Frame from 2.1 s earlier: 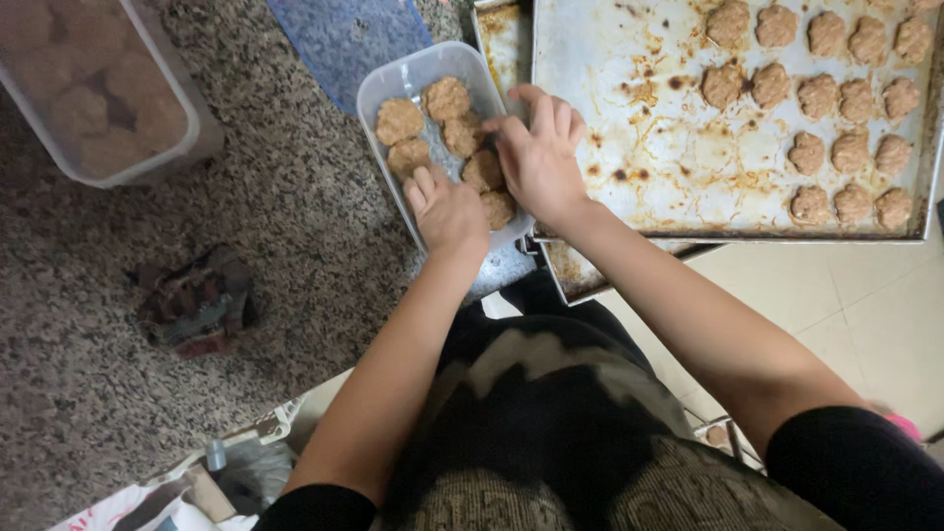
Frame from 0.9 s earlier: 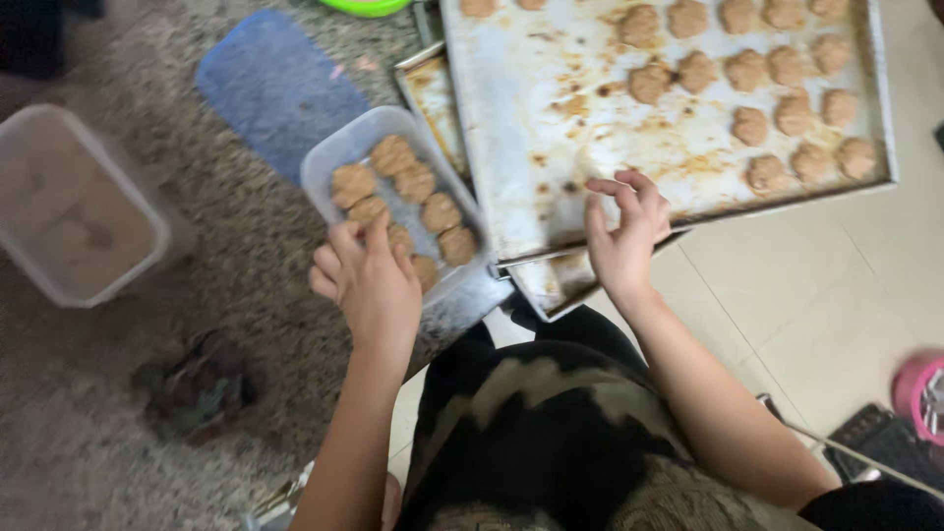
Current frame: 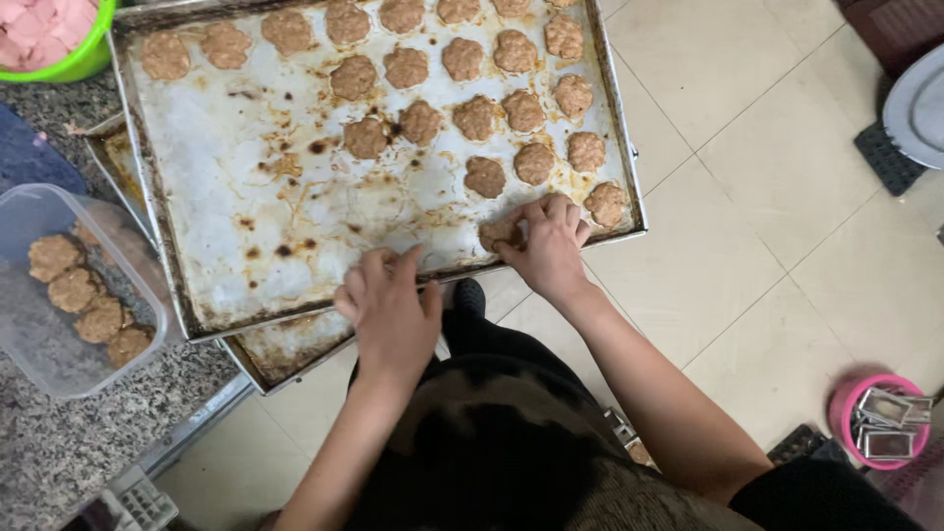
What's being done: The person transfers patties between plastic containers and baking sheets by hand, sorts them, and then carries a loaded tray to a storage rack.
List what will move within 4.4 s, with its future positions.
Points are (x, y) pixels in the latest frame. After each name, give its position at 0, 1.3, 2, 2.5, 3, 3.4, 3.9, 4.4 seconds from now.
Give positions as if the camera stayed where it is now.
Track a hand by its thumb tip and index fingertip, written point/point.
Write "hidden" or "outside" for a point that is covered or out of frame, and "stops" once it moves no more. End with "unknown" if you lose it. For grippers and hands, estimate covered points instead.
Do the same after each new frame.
brown patty: (501, 233) (497, 193) (192, 333) (176, 332) stops
brown patty: (366, 137) (366, 137) (366, 137) (366, 137) (366, 137) (414, 125) (471, 119) (464, 130)
brown patty: (420, 122) (420, 122) (420, 122) (420, 122) (420, 122) (433, 128) (449, 134) (463, 140)
left hand: (434, 284)/(418, 246) (330, 280)/(289, 247) (124, 371)/(98, 355) (128, 357)/(89, 334) (108, 317)/(47, 285) (284, 285)/(251, 248) (334, 272)/(293, 235) (368, 262)/(325, 222)
right hand: (501, 250)/(516, 218) (499, 217)/(517, 192) (177, 341)/(182, 313) (157, 339)/(161, 318) (375, 148)/(374, 128) (422, 135)/(416, 102) (484, 117)/(489, 109) (469, 137)/(478, 110)

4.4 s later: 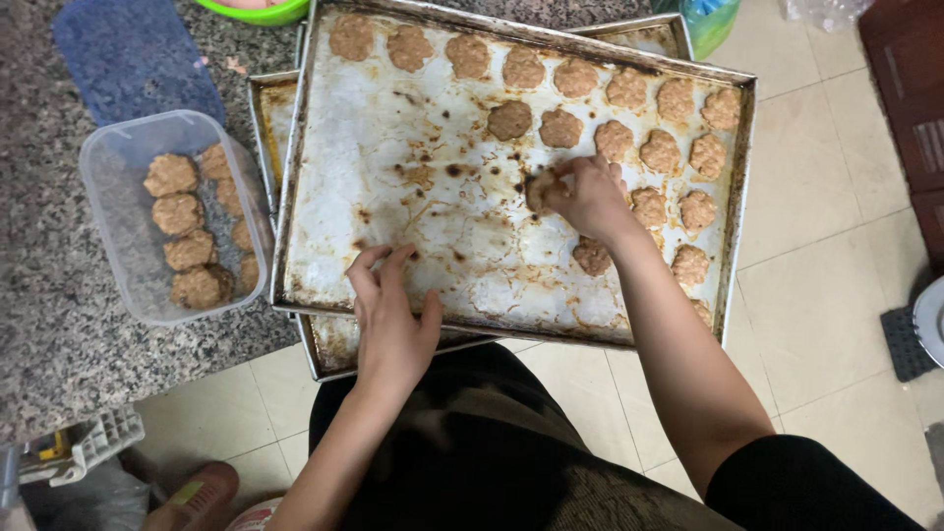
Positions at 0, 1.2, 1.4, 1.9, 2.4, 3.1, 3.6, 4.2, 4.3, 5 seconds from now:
brown patty: (546, 192) (214, 265) (205, 269) (203, 257) (201, 245) stops
brown patty: (351, 37) (351, 37) (351, 37) (351, 37) (378, 27) (429, 51) (374, 70) (195, 203) (198, 207) (182, 199)
brown patty: (409, 47) (409, 47) (409, 47) (409, 47) hidden hidden (384, 80) hidden hidden hidden
left hand: (431, 295)/(405, 247) (152, 323)/(127, 295) (152, 325)/(127, 293) (189, 260)/(142, 227) (338, 244)/(305, 205) (376, 245)/(345, 202) (330, 242)/(290, 204) (148, 278)/(105, 255) (146, 276)/(112, 252) (189, 234)/(154, 200)
right hand: (547, 198)/(562, 175) (215, 269)/(237, 244) (207, 272)/(233, 249) (356, 150)/(362, 140) (376, 38)/(405, 14) (429, 62)/(459, 47) (370, 84)/(392, 57) (197, 199)/(226, 188) (200, 208)/(226, 197) (277, 176)/(291, 165)

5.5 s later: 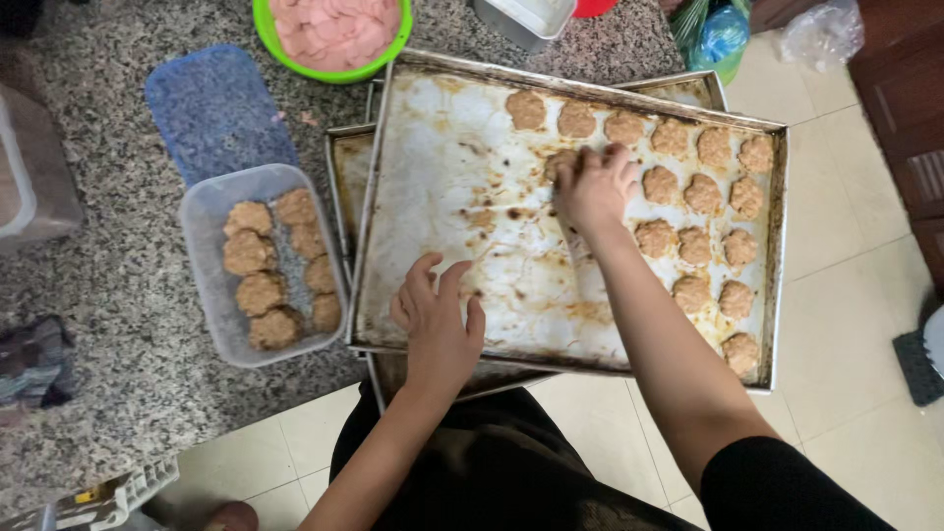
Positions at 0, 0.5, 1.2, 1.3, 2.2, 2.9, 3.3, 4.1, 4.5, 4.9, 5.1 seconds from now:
brown patty: (562, 167) (521, 118) (516, 139) (499, 131) (237, 244) (219, 241) stops
brown patty: (525, 109) (523, 124) (520, 145) (500, 139) hidden hidden hidden hidden hidden hidden hidden
brown patty: (657, 299) (657, 299) (657, 299) (657, 299) (657, 299) (657, 299) (657, 299) (622, 301) (650, 277) (646, 290) (672, 266)
brown patty: (690, 292) (690, 292) (690, 292) (690, 292) (690, 292) (690, 292) (690, 292) (690, 292) (671, 294) (652, 297) (678, 272)
left hand: (475, 302)/(467, 265) (494, 297)/(478, 256) (386, 301)/(356, 273) (341, 307)/(312, 278) (274, 324)/(260, 304) (278, 323)/(254, 284) (417, 344)/(416, 293) (548, 351)/(555, 303) (556, 355)/(563, 306) stops
right hand: (561, 171)/(584, 154) (530, 109)/(545, 107) (510, 142)/(537, 121) (497, 131)/(526, 120) (251, 237)/(272, 231) (269, 243)/(283, 236) (549, 267)/(549, 259) (621, 318)/(644, 300) (660, 288)/(677, 272) (640, 303)/(672, 285) (664, 275)/(694, 260)

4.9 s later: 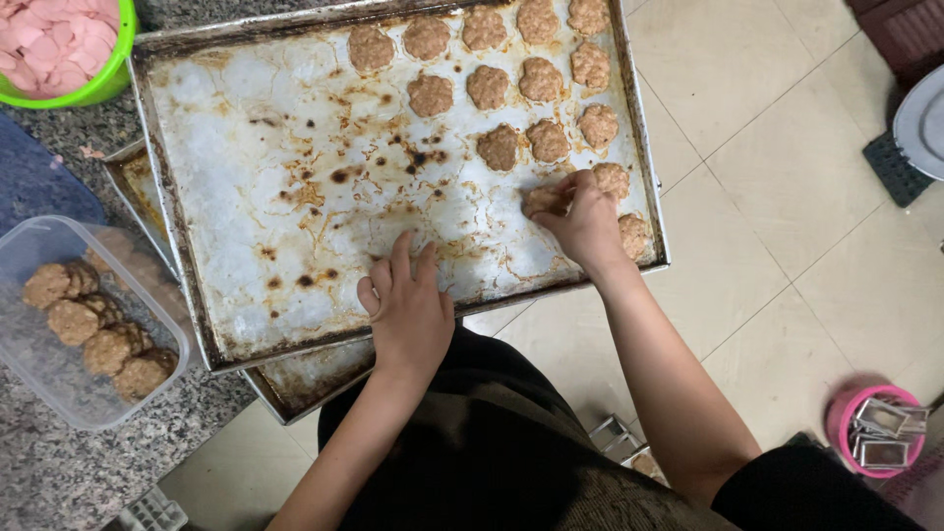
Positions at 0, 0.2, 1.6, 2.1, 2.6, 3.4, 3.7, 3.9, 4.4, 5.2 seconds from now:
clear plastic container: (81, 322) (81, 322) (81, 322) (115, 313) (157, 344) (93, 350) (97, 342) stops
brown patty: (546, 201) (561, 167) (466, 141) (168, 281) (120, 312) (80, 318) (66, 324) (57, 314) stops
brown patty: (546, 207) (561, 173) (459, 149) hidden hidden hidden hidden hidden hidden hidden
brown patty: (500, 146) (500, 146) (476, 145) (183, 284) (139, 315) hidden hidden hidden hidden hidden
left hand: (441, 299)/(426, 246) (442, 299)/(427, 248) (327, 300)/(299, 262) (77, 333)/(14, 317) (123, 403)/(112, 394) (21, 361)/(9, 334) (31, 364)/(21, 337) (33, 361)/(20, 335) (18, 382)/(9, 358) (64, 371)/(74, 370)
right hand: (538, 216)/(569, 187) (552, 180)/(579, 154) (459, 158)/(487, 133) (175, 268)/(179, 282) (135, 297)/(137, 307) (90, 327)/(116, 316) (75, 327)/(104, 314) (75, 348)/(96, 315) (138, 347)/(129, 323) (133, 353)/(120, 334)

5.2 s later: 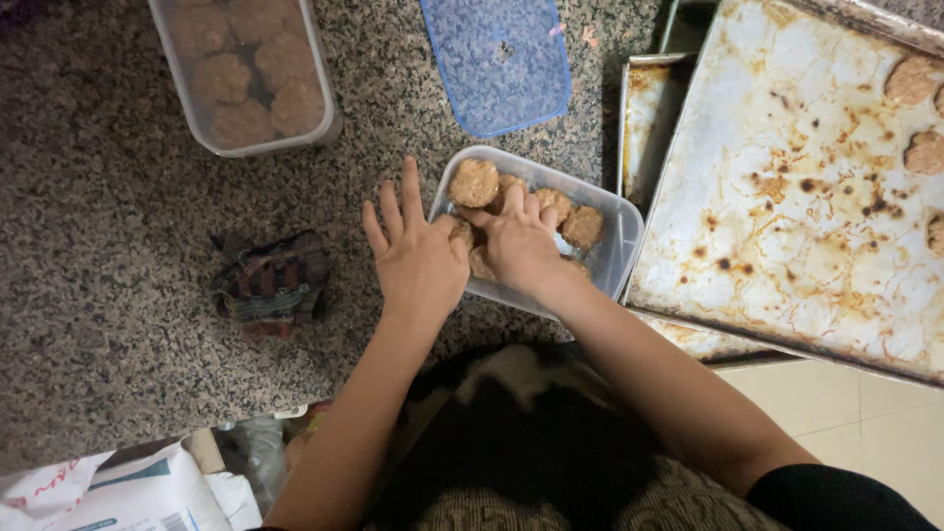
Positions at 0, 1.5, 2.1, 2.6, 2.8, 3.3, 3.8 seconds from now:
brown patty: hidden outside (924, 230) (916, 161) (910, 160) (912, 182) (823, 202)
brown patty: (925, 152) (925, 152) (925, 152) (903, 160) (895, 164) (909, 187) (824, 208)
left hand: (452, 237)/(444, 236) (750, 315)/(785, 274) (816, 331)/(842, 280) (811, 316)/(837, 258) (804, 310)/(824, 252) (775, 302)/(782, 241) (564, 287)/(548, 250)
right hand: (483, 242)/(463, 214) (842, 261)/(854, 245) (878, 238)/(924, 223) (902, 168)/(897, 142) (899, 162)/(899, 139) (886, 196)/(913, 175) (818, 220)/(845, 208)

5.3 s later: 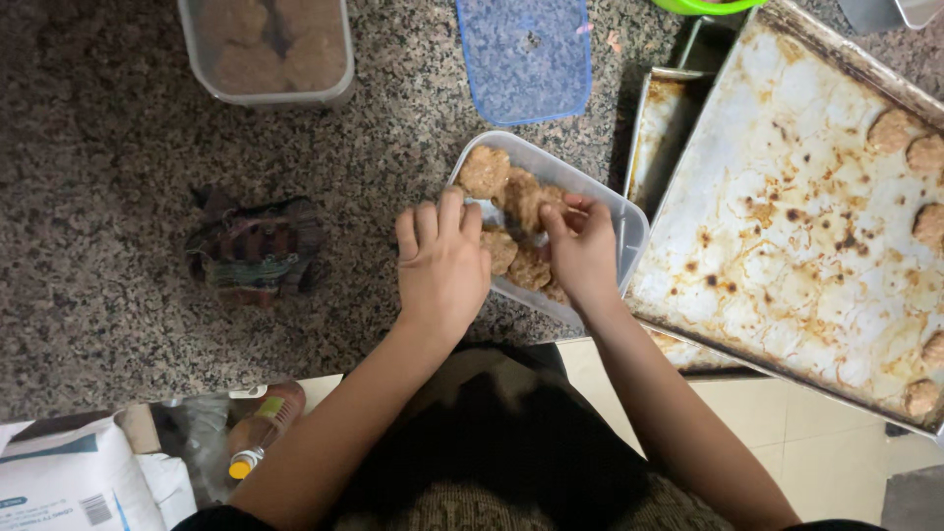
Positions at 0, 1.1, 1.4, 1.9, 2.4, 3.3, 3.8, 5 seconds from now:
brown patty: (528, 202) (526, 180) (526, 177) (530, 177) (534, 168) (597, 174) stops
brown patty: outside outside outside outside outside outside outside (928, 233)
left hand: (479, 247)/(468, 208) (500, 234)/(496, 202) (500, 233)/(493, 189) (501, 232)/(499, 185) (507, 232)/(514, 177) (666, 279)/(697, 230) (762, 327)/(794, 283) (772, 318)/(799, 267)
right hand: (546, 210)/(566, 202) (522, 205)/(549, 184) (524, 203)/(546, 176) (543, 186)/(549, 186) (532, 195)/(544, 179) (737, 248)/(748, 227) (896, 243)/(918, 234) (872, 230)/(905, 226)

